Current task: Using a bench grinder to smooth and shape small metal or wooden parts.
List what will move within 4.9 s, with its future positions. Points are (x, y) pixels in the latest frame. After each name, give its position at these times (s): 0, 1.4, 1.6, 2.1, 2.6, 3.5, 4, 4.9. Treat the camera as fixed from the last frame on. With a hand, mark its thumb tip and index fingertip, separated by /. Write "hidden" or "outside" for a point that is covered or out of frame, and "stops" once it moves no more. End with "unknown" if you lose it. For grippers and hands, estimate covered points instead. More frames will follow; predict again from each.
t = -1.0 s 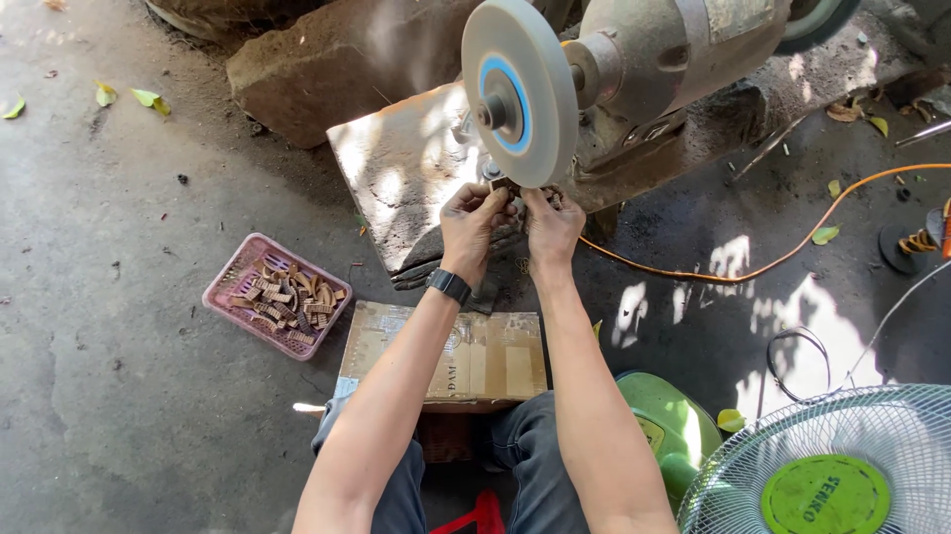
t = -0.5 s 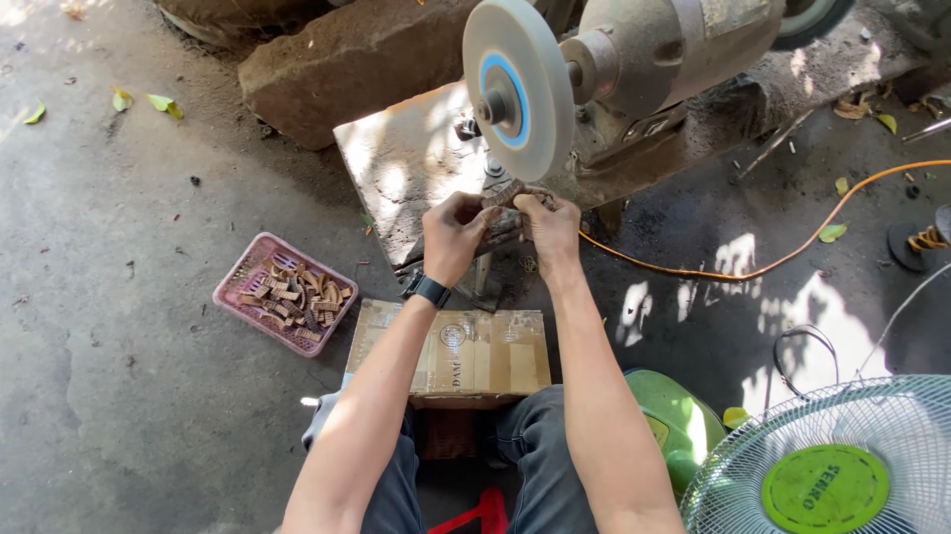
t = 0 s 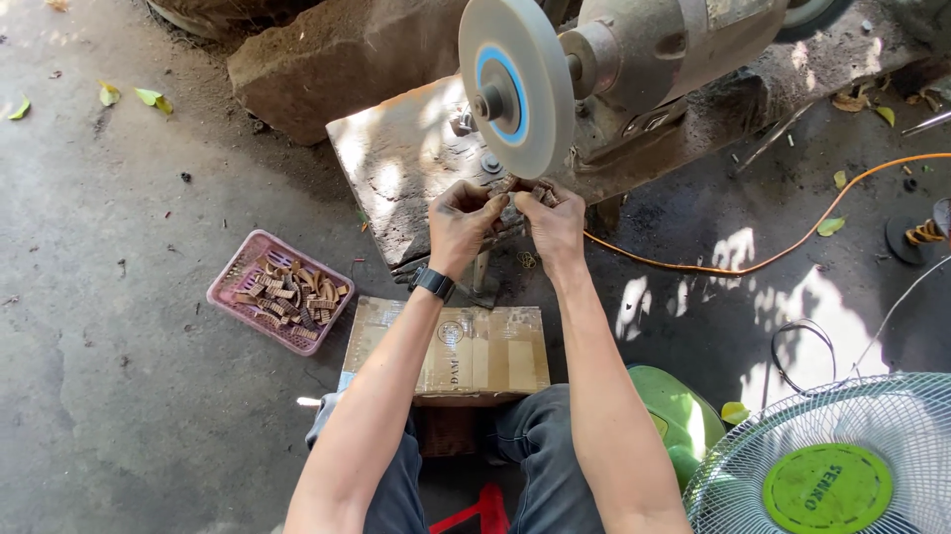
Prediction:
small ridged wooden piece: (508, 188) (512, 203) (499, 197) (540, 191) (497, 188) (520, 189) (516, 188) (479, 253)
left hand: (504, 197)/(494, 201) (498, 210)/(497, 192) (492, 205)/(490, 198) (523, 183)/(519, 187) (486, 196)/(481, 195) (516, 184)/(511, 188) (507, 200)/(504, 195) (469, 239)/(468, 238)
right hand: (520, 193)/(517, 182) (509, 212)/(507, 205) (517, 205)/(518, 192) (554, 179)/(558, 170) (514, 190)/(518, 180) (528, 186)/(525, 177) (531, 187)/(532, 179) (596, 169)/(606, 146)

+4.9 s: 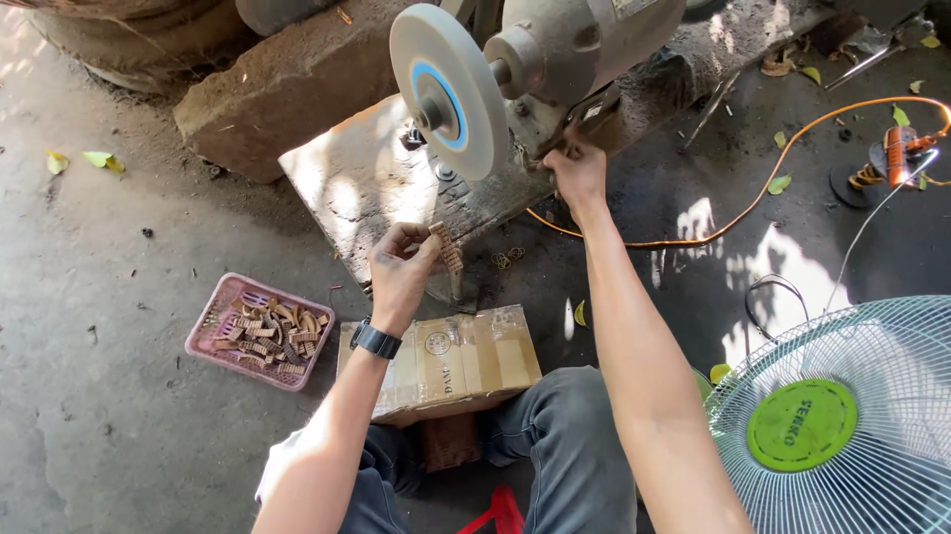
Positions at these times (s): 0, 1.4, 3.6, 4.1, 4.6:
green electric fan: (825, 420) (825, 420) hidden (863, 457) outside
left hand: (435, 235)/(434, 235) (237, 291)/(239, 306) (706, 382)/(713, 352) (704, 373)/(711, 345) (649, 358)/(657, 333)
right hand: (554, 153)/(562, 130) (376, 317)/(377, 286) unknown

